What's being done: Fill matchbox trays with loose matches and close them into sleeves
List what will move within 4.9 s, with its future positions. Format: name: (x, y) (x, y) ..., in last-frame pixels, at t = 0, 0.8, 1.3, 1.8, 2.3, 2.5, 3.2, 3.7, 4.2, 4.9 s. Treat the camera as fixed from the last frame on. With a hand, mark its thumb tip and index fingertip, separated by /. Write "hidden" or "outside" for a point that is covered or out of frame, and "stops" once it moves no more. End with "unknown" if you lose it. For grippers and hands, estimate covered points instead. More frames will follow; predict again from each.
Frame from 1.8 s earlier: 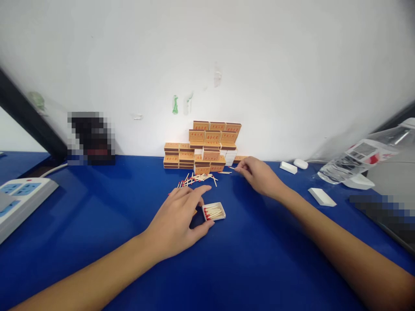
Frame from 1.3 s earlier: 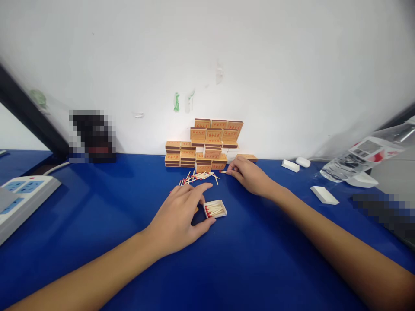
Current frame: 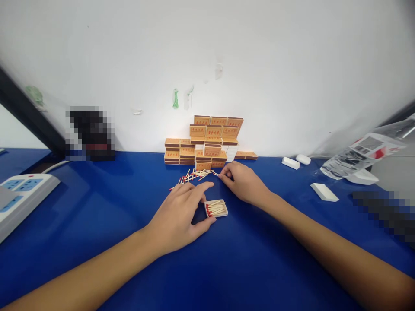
red-tipped wooden match: (217, 174) (212, 201) hidden hidden hidden hidden hidden hidden hidden hidden
small bunch of red-tipped matches: hidden (204, 173) (204, 173) (201, 173) (220, 183) (228, 185) (215, 207) stops
right hand: (220, 175)/(223, 179) (219, 199)/(220, 205) (217, 205)/(219, 208) (209, 177)/(207, 175) (230, 184)/(232, 188) (237, 186)/(239, 189) (226, 206)/(229, 207) (223, 205)/(226, 209) (226, 207)/(228, 205) (226, 203)/(225, 206)

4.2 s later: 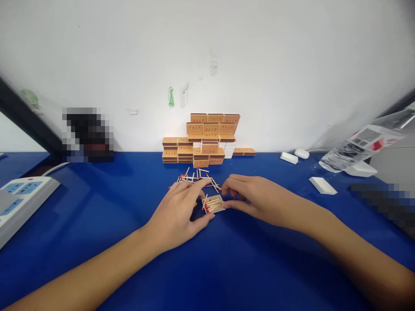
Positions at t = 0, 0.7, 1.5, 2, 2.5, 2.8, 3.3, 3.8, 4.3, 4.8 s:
red-tipped wooden match: hidden hidden hidden hidden hidden hidden (218, 188) (218, 188) (226, 189) (215, 201)
right hand: (225, 203)/(227, 201) (224, 199)/(223, 202) (211, 200)/(211, 200) (213, 199)/(208, 201) (217, 195)/(216, 198) (224, 199)/(222, 202) (221, 206)/(224, 210) (222, 187)/(228, 190) (231, 186)/(232, 187) (223, 193)/(222, 197)

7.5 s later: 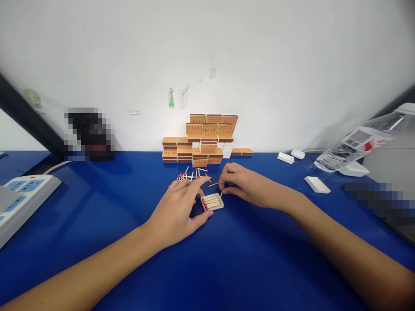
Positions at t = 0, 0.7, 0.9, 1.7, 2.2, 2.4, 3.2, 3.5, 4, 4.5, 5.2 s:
white matchbox tray full of matches: (212, 202) (211, 203) (212, 204) (214, 204) (210, 201) (211, 202) (209, 199) (211, 201) (206, 196) stops
red-tipped wooden match: (222, 193) (210, 200) hidden hidden hidden hidden hidden hidden hidden hidden hidden
red-tipped wooden match: (213, 184) (213, 184) (213, 184) (213, 184) (210, 197) (211, 199) hidden hidden hidden hidden hidden
red-tipped wooden match: hidden hidden hidden hidden hidden hidden (206, 179) (208, 180) (205, 194) hidden hidden
red-tipped wooden match: hidden hidden hidden (203, 170) (203, 170) (203, 170) (203, 170) (203, 170) (203, 170) (204, 171) (213, 172)
left hand: (209, 210)/(213, 180) (209, 211)/(212, 181) (210, 212)/(213, 183) (210, 212)/(214, 182) (208, 209)/(211, 180) (208, 210)/(211, 180) (207, 206)/(208, 178) (207, 209)/(210, 180) (204, 203)/(203, 177) stops
right hand: (224, 189)/(221, 192) (216, 198)/(216, 201) (212, 202)/(214, 206) (219, 184)/(219, 184) (217, 193)/(217, 197) (218, 192)/(217, 194) (217, 192)/(218, 195) (210, 180)/(211, 182) (214, 190)/(217, 194) (206, 174)/(203, 176) (212, 189)/(212, 194)

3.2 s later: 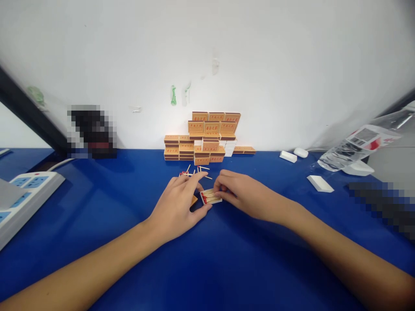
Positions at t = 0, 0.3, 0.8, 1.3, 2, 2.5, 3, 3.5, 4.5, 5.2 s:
red-tipped wooden match: (208, 177) (209, 177) (207, 191) hidden hidden hidden hidden hidden hidden hidden
red-tipped wooden match: (206, 168) (206, 168) (206, 168) (206, 169) (215, 170) stops
right hand: (219, 189)/(219, 193) (212, 178)/(213, 179) (216, 188)/(219, 192) (208, 172)/(205, 174) (214, 187)/(214, 192) (210, 202)/(211, 205) (212, 205)/(213, 208) (220, 204)/(212, 212) (215, 201)/(218, 204) (220, 172)/(222, 171)

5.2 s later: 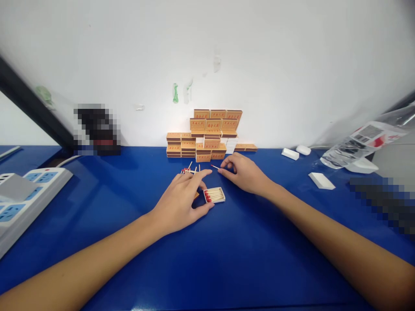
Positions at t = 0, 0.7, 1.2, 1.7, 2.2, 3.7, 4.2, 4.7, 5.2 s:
white matchbox tray full of matches: (214, 195) (212, 192) (216, 201) (209, 189) (211, 192) (221, 189) (229, 178) (228, 176) (229, 172)
orange matchbox sleeve: (196, 197) (196, 197) (196, 197) (196, 197) (196, 197) (201, 189) (205, 177) (205, 177) (206, 173)
red-tipped wooden match: (217, 168) (211, 189) hidden hidden hidden hidden hidden hidden hidden
red-tipped wooden match: (199, 168) (199, 168) (198, 168) (211, 178) (210, 188) hidden hidden hidden hidden
left hand: (210, 203)/(214, 173) (209, 199)/(210, 171) (212, 209)/(216, 181) (205, 196)/(205, 171) (208, 199)/(209, 172) (202, 198)/(198, 186) (204, 186)/(205, 172) (207, 188)/(204, 172) (207, 183)/(202, 166)
right hand: (220, 169)/(223, 168) (217, 186)/(216, 190) (207, 168)/(200, 168) (217, 177)/(219, 182) (216, 185)/(217, 190) (228, 197)/(223, 186) (235, 188)/(226, 174) (232, 181)/(225, 170) (231, 177)/(227, 165)

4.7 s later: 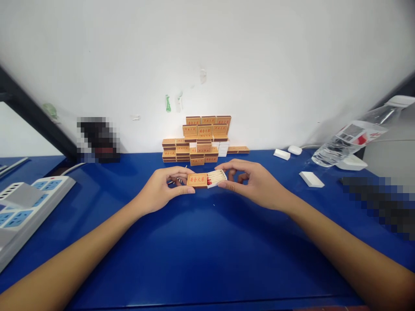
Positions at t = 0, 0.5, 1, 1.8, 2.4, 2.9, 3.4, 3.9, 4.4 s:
orange matchbox sleeve: (197, 180) (197, 177) (198, 176) (161, 148) (168, 141) stops
empty white matchbox tray: (281, 155) (281, 155) (281, 155) (281, 155) (281, 155) (281, 153) (202, 195) (196, 199) (196, 195)
left hand: (197, 190)/(196, 176) (196, 185)/(194, 170) (199, 185)/(196, 168) (163, 149)/(159, 141) (167, 153)/(160, 141) (175, 163)/(177, 159) (203, 206)/(206, 181) (199, 197)/(195, 191) (195, 205)/(191, 193)
right hand: (219, 183)/(214, 173) (218, 179)/(216, 168) (215, 181)/(213, 162) (220, 177)/(215, 169) (235, 159)/(233, 162) (278, 155)/(280, 151) (198, 185)/(203, 200) (203, 179)/(204, 184) (204, 178)/(207, 182)

